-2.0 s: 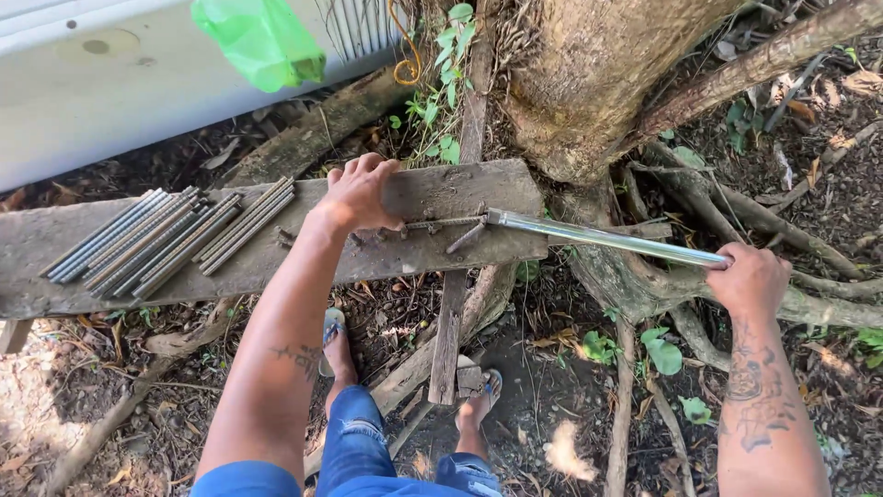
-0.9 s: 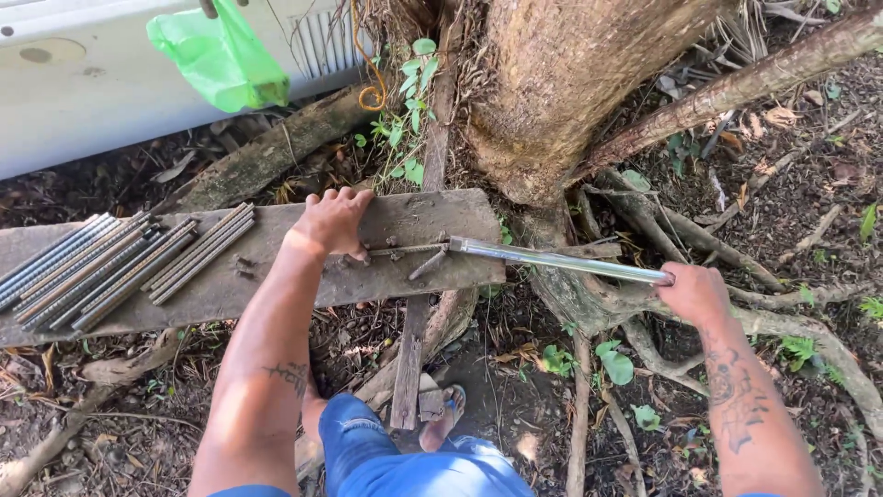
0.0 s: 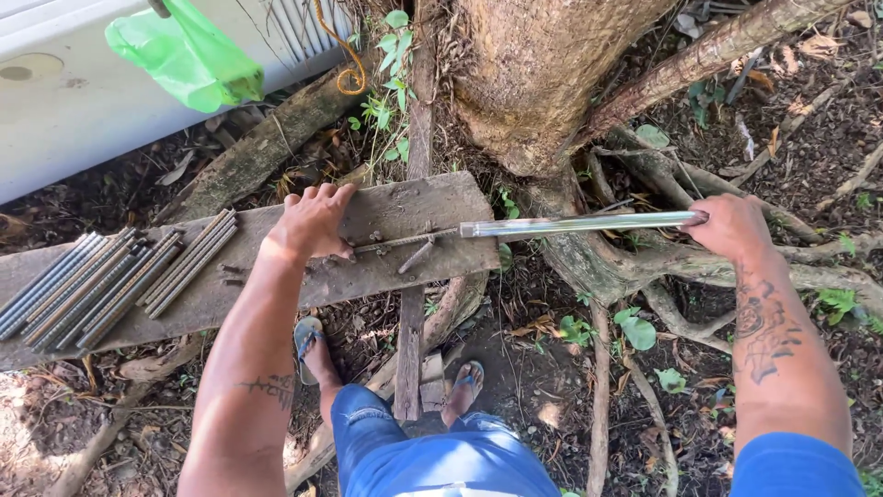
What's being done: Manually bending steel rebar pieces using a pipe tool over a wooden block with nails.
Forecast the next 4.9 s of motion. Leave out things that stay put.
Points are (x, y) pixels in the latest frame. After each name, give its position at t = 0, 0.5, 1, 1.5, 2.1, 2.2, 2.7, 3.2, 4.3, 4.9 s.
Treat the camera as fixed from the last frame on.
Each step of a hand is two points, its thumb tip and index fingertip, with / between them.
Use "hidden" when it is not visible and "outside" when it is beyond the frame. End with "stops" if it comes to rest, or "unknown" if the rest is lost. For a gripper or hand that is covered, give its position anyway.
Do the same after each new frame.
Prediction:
shiny steel pipe: (588, 224) (572, 226) (560, 251) (559, 246) (557, 260) (560, 262) (558, 260) (556, 266) (588, 332) (566, 321)
short steel rebar piece: (410, 240) (402, 242) (399, 240) (403, 240) (403, 233) (406, 238) (400, 237) (402, 237) (438, 244) (422, 235)
left hand: (347, 262)/(351, 182) (346, 260)/(352, 181) (345, 259)/(354, 180) (350, 258)/(358, 184) (353, 257)/(362, 180) (353, 259)/(362, 182) (351, 257)/(362, 178) (352, 256)/(365, 181) (382, 265)/(393, 183) (372, 259)/(375, 182)
right hand: (681, 227)/(693, 222) (668, 223)/(680, 226) (665, 266)/(668, 269) (654, 275)/(664, 268) (664, 300)/(668, 306) (656, 299)/(662, 302) (649, 297)/(660, 298) (651, 309)/(655, 310) (632, 415)/(646, 428) (604, 416)/(622, 417)

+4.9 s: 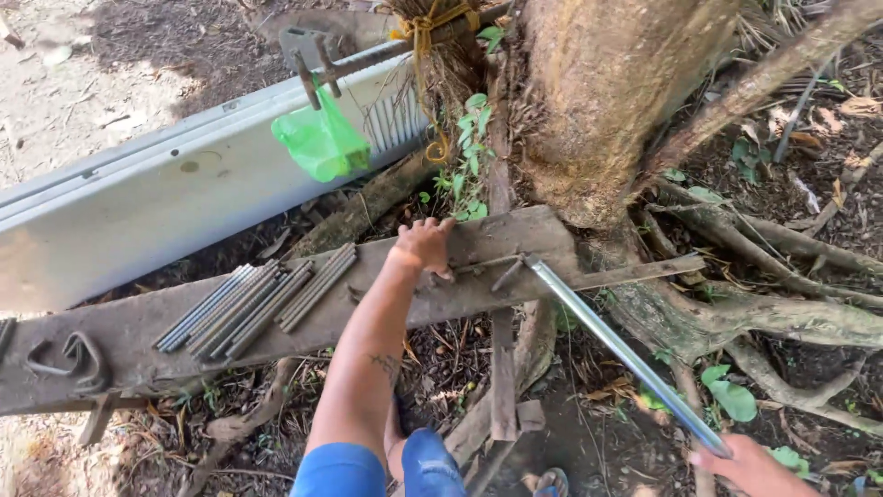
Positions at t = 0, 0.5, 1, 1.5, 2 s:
shiny steel pipe: (632, 360) (623, 374) (598, 372) (577, 368) (575, 363)
short steel rebar piece: (491, 262) (485, 262) (468, 264) (460, 263) (458, 261)
left hand: (450, 284)/(450, 222) (446, 281)/(447, 219) (428, 280)/(434, 220) (421, 275)/(430, 217) (422, 275)/(437, 218)
right hand: (694, 459)/(716, 463) (684, 459)/(681, 466) (660, 457)/(653, 462) (661, 459)/(661, 466) (655, 457)/(648, 457)

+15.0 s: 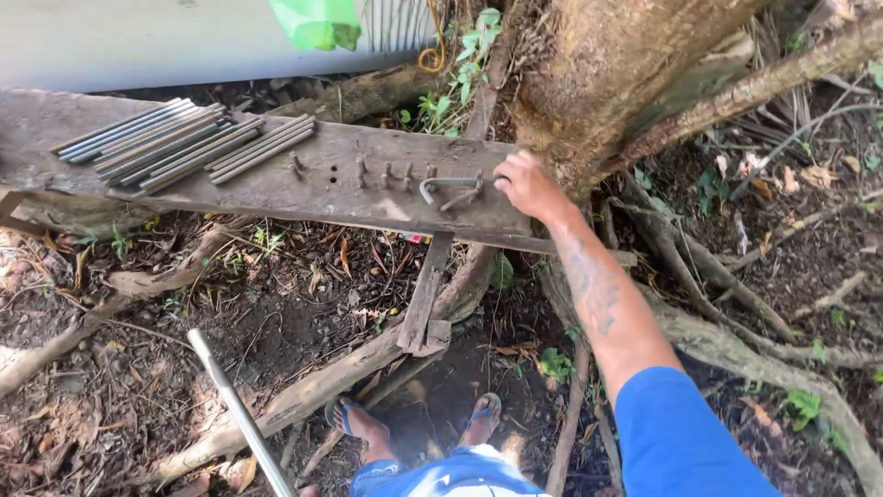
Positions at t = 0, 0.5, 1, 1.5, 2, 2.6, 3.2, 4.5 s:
shiny steel pipe: hidden (290, 393) (375, 345) (595, 274) (607, 297) (626, 248) (620, 244) (605, 237)
short steel rebar piece: (451, 181) (449, 177) (452, 189) (477, 180) (460, 185) (461, 184) (463, 189) (466, 175)
right hand: (498, 181)/(501, 175) (492, 185)/(495, 181) (467, 299)/(462, 281) (584, 302)/(588, 305) (606, 312)/(613, 298) (626, 262)/(627, 243) (620, 258)/(623, 240) (642, 268)/(655, 261)

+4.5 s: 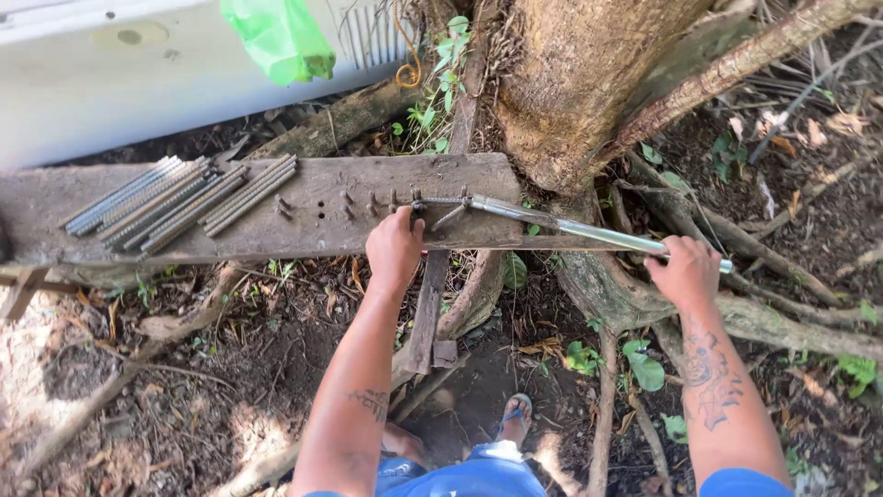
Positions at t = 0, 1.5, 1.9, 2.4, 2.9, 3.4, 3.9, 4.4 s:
shiny steel pipe: (599, 235) (584, 254) (594, 250) (578, 252) (593, 264) (611, 277) (575, 331) (567, 321)
short steel rebar piece: (444, 200) (445, 213) (443, 216) (442, 214) (454, 219) (462, 214) (457, 212) (457, 204)
left hand: (421, 221)/(409, 214) (441, 214)/(431, 162) (443, 216)/(432, 161) (435, 221)/(432, 162) (444, 224)/(442, 162) (451, 221)/(459, 159) (448, 220)/(450, 163) (447, 206)/(451, 149)
right hand: (640, 261)/(654, 252) (637, 276)/(644, 274) (642, 269)/(653, 266) (670, 274)/(681, 276) (682, 292)/(690, 291) (711, 330)/(723, 336) (648, 428)/(649, 446) (631, 415)/(642, 422)

